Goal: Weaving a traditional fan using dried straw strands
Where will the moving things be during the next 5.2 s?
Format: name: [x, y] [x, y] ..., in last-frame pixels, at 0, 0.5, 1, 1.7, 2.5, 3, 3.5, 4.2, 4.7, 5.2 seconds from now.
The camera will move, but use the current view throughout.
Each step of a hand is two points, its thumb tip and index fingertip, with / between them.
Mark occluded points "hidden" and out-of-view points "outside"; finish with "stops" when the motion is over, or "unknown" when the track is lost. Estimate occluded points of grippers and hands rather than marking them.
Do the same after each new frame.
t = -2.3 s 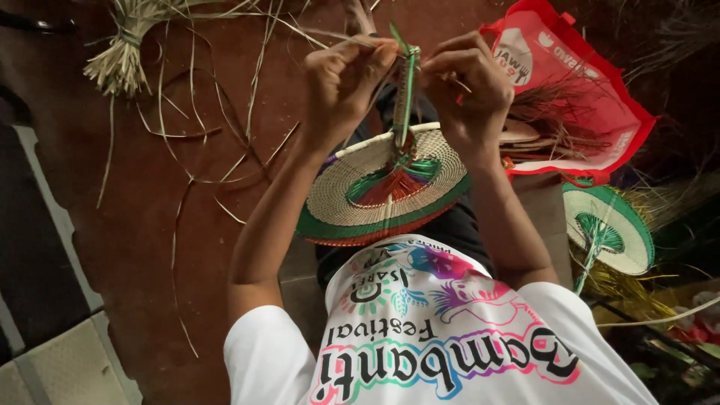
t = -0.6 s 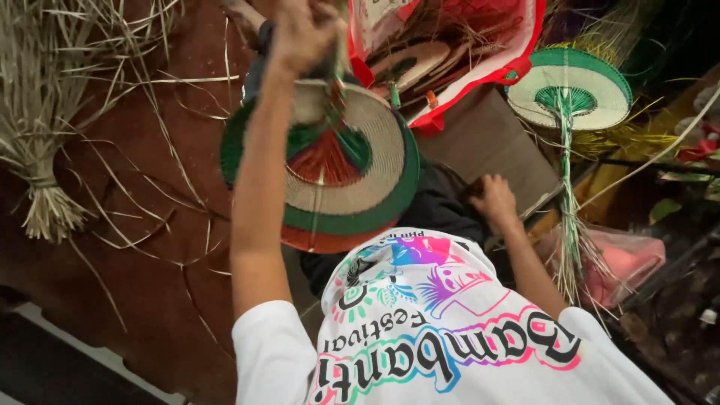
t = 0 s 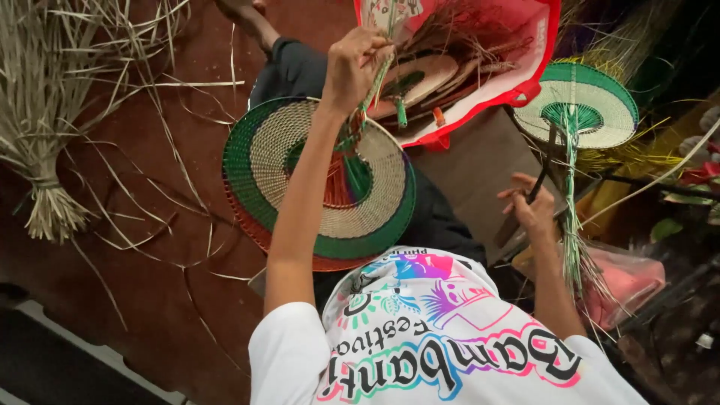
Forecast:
round woven straw fan with green, orange and purple pattern: [323, 180] [316, 193] [314, 200] [315, 202] [315, 197] [317, 198] [317, 199] [312, 199] [247, 237] [239, 302]
knife: [531, 197] [514, 193] [485, 171] [439, 135] [415, 103] [417, 104] [427, 100] [490, 198] hidden hidden
left hand: [391, 48]/[385, 42] [382, 88]/[393, 62] [388, 85]/[389, 74] [380, 67]/[381, 60] [387, 75]/[387, 71] [390, 79]/[389, 74] [408, 92]/[419, 63] [374, 91]/[379, 80] [98, 134]/[44, 131] [128, 213]/[120, 193]
right hand: [517, 196]/[517, 177] [521, 159]/[506, 162] [495, 156]/[487, 170] [444, 149]/[454, 149] [402, 109]/[427, 110] [405, 105]/[429, 109] [408, 108]/[415, 106] [480, 189]/[490, 198] [445, 200]/[465, 185] [371, 188]/[351, 174]

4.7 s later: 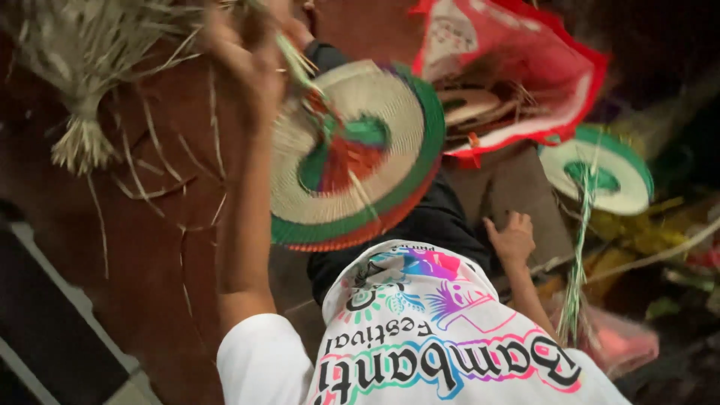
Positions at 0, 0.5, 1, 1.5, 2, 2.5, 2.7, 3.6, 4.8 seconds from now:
round woven straw fan with green, orange and purple pattern: [341, 155] [321, 205] [325, 203] [323, 208] [331, 212] [326, 209] [328, 209] [331, 212] [328, 216]
left hand: [273, 9]/outside [274, 82]/[279, 60] [248, 99]/[255, 90] [257, 109]/[257, 93] [271, 116]/[272, 106] [274, 124]/[271, 119] [274, 120]/[269, 113] [273, 107]/[274, 111] [292, 151]/[279, 151]
right hand: [487, 220]/[510, 213] [447, 167]/[437, 145] [398, 139]/[401, 120] [402, 107]/[387, 90] [320, 135]/[296, 118] [317, 136]/[293, 116] [319, 132]/[295, 117] [302, 123]/[290, 120] [306, 130]/[297, 119]

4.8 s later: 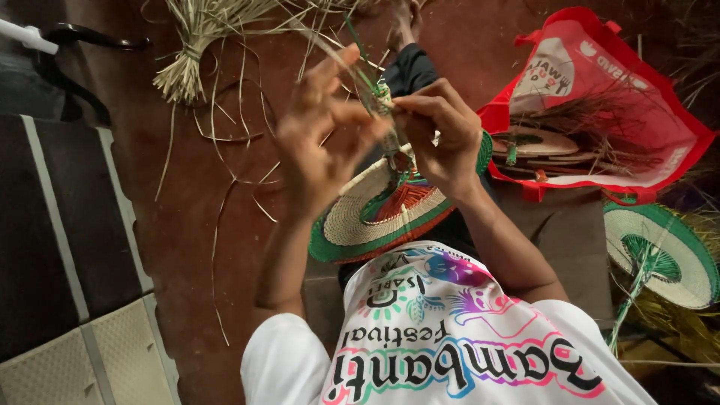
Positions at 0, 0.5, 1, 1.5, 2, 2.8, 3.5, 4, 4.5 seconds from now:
left hand: [394, 128]/[378, 127] [371, 89]/[358, 91] [376, 92]/[362, 93] [390, 104]/[380, 105] [401, 107]/[390, 103] [401, 104]/[395, 88] [394, 106]/[384, 98] [388, 106]/[389, 93] [416, 129]/[408, 136]
right hand: [397, 119]/[395, 106] [406, 115]/[400, 109] [405, 127]/[398, 115] [401, 130]/[410, 115] [412, 146]/[417, 150] [435, 157]/[424, 132] [415, 134]/[404, 111] [419, 124]/[410, 111] [415, 111]/[412, 98]

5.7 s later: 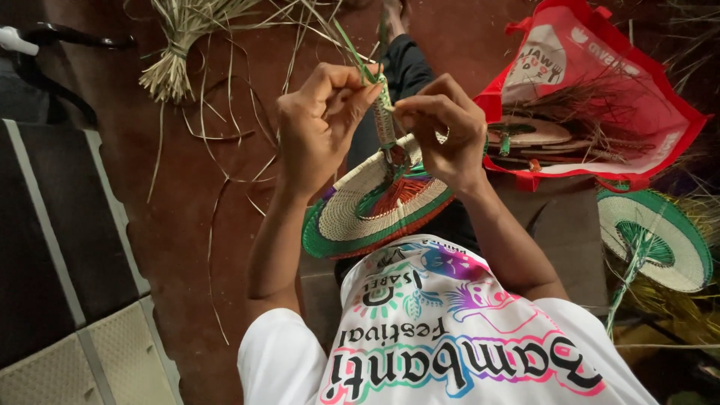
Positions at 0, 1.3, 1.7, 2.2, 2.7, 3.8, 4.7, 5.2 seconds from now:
left hand: [378, 92]/[368, 88] [397, 104]/[386, 100] [389, 93]/[379, 93] [394, 98]/[387, 86] [394, 101]/[379, 94] [405, 112]/[388, 125] [388, 94]/[378, 86] [390, 92]/[378, 89]
right hand: [404, 120]/[399, 106] [399, 128]/[405, 127] [410, 153]/[406, 152] [424, 154]/[411, 144] [413, 130]/[404, 107] [415, 111]/[405, 100] [409, 107]/[402, 102] [409, 122]/[402, 113]

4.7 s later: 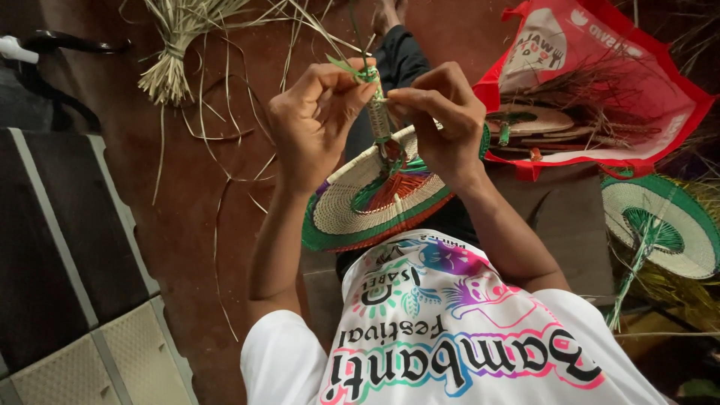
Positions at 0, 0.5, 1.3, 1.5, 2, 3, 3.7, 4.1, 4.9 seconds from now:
round woven straw fan with green, orange and purple pattern: [394, 187] [393, 183] [399, 182] [393, 183] [381, 181] [406, 177] [402, 176] [400, 179] [395, 190]
left hand: [373, 91]/[362, 83] [375, 89]/[363, 86] [391, 100]/[382, 96] [387, 99]/[363, 70] [382, 80]/[366, 45] [410, 57]/[407, 59] [398, 59]/[395, 71] [393, 65]/[387, 72] [380, 100]/[376, 114]
right hand: [397, 102]/[389, 98] [399, 118]/[390, 109] [402, 127]/[409, 130] [405, 149]/[409, 149] [397, 129]/[403, 122] [429, 106]/[421, 74] [420, 94]/[408, 75] [407, 93]/[404, 82] [396, 96]/[384, 95]

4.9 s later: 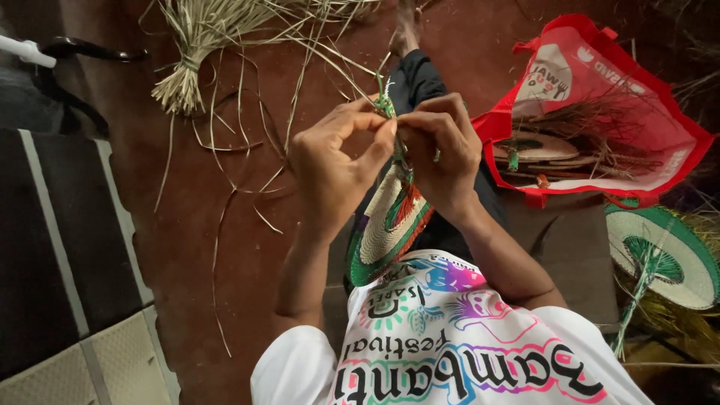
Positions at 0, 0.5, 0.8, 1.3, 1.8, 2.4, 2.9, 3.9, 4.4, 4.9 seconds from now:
left hand: [392, 120]/[387, 133] [392, 127]/[392, 136] [399, 140]/[397, 146] [389, 125]/[373, 126] [369, 98]/[359, 101] [371, 97]/[359, 99] [365, 103]/[354, 97] [368, 103]/[356, 99] [368, 106]/[360, 98] [374, 105]/[370, 95]
right hand: [407, 117]/[396, 115] [401, 120]/[392, 116] [401, 120]/[391, 117] [400, 131]/[394, 120] [395, 122]/[394, 119] [401, 138]/[396, 127] [387, 136]/[392, 130] [385, 133]/[389, 127] [389, 132]/[393, 126] [391, 130]/[396, 120]

